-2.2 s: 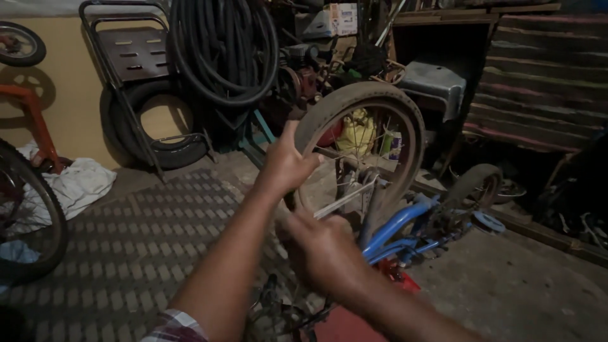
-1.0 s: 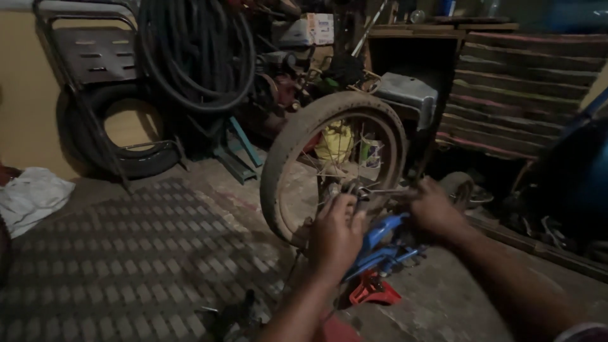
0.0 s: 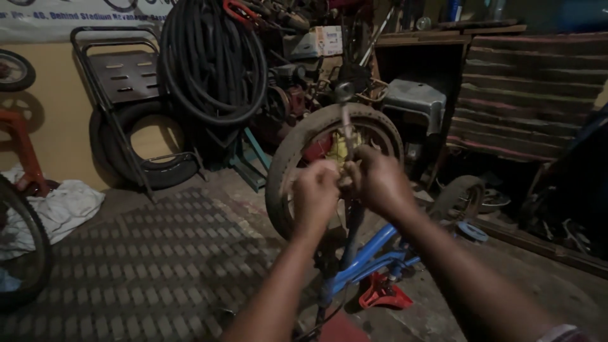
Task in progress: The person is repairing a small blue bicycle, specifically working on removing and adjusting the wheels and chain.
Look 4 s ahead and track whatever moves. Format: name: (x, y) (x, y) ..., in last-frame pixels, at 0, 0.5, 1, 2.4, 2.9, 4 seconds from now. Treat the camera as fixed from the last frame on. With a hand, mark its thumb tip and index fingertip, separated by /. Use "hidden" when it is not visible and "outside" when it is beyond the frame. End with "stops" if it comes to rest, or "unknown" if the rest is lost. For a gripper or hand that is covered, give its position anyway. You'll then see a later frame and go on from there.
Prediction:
silver ring spanner: (348, 133) (294, 207) (346, 258) (359, 233) (390, 236) (379, 225)
small blue bicycle: (361, 242) (344, 256) (344, 256) (345, 248) (352, 245) (352, 242)
left hand: (327, 163)/(334, 164) (270, 200)/(276, 215) (330, 290)/(329, 281) (341, 204)/(354, 188) (353, 203)/(355, 188) (348, 206)/(357, 185)
right hand: (347, 164)/(350, 157) (321, 207)/(318, 195) (347, 230)/(360, 218) (362, 218)/(354, 218) (386, 198)/(382, 202) (361, 209)/(359, 203)

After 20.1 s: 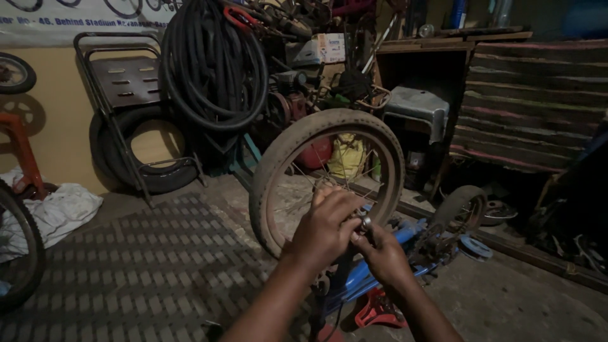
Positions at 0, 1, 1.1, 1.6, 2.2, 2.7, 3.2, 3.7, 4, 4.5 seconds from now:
silver ring spanner: (377, 261) (378, 261) (378, 261) (382, 261) (398, 248) (426, 232) (462, 253) (491, 294) (493, 292) (416, 140)
small blue bicycle: (351, 265) (352, 265) (353, 265) (351, 266) (367, 255) (386, 248) (406, 254) (410, 245) (404, 252) (380, 254)
left hand: (355, 218)/(359, 201) (355, 219)/(359, 200) (354, 219)/(359, 202) (343, 222)/(342, 195) (330, 196)/(292, 172) (387, 182)/(345, 167) (432, 220)/(371, 187) (464, 247)/(413, 218) (455, 267)/(415, 240) (382, 262)/(371, 248)
right hand: (354, 234)/(354, 227) (354, 234)/(353, 226) (354, 234)/(353, 228) (354, 232)/(355, 230) (376, 231)/(380, 214) (402, 221)/(402, 209) (425, 229)/(419, 223) (444, 241)/(436, 237) (459, 244)/(452, 231) (438, 76)/(428, 75)

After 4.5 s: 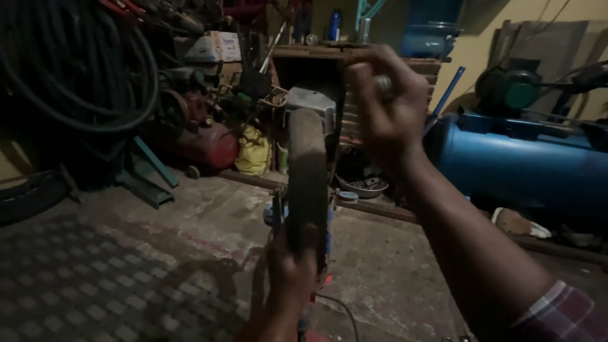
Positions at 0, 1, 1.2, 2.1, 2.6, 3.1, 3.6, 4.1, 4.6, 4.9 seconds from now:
silver ring spanner: (340, 119) (251, 201) (243, 214) (275, 229) (278, 231) (275, 231) (269, 247) (260, 134) (246, 141) (258, 173)
small blue bicycle: (310, 223) (289, 223) (291, 222) (301, 214) (302, 215) (301, 220) (304, 229) (302, 228) (301, 223) (302, 214)
left hand: (314, 228)/(301, 221) (252, 182)/(259, 170) (249, 198)/(251, 180) (282, 182)/(290, 197) (274, 187)/(279, 192) (269, 235)/(277, 243) (264, 253)/(269, 238) (267, 154)/(271, 159) (255, 152)/(260, 162) (270, 184)/(276, 192)
right hand: (353, 73)/(342, 75) (233, 172)/(243, 148) (260, 161)/(263, 139) (266, 166)/(271, 140) (266, 167)/(271, 143) (266, 162)/(275, 147) (285, 152)/(278, 146) (274, 161)/(273, 144) (272, 162)/(268, 142) (278, 139)/(280, 118)

